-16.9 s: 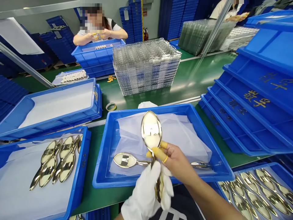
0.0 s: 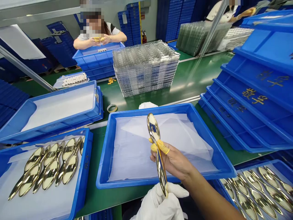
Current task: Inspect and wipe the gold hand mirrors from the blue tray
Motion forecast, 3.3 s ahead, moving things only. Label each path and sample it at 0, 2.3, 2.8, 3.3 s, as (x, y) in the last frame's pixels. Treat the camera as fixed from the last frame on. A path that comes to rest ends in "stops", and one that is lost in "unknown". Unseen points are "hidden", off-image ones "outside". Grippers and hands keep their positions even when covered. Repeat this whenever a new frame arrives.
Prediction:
gold hand mirror: (157, 149) hidden (154, 162) (152, 157)

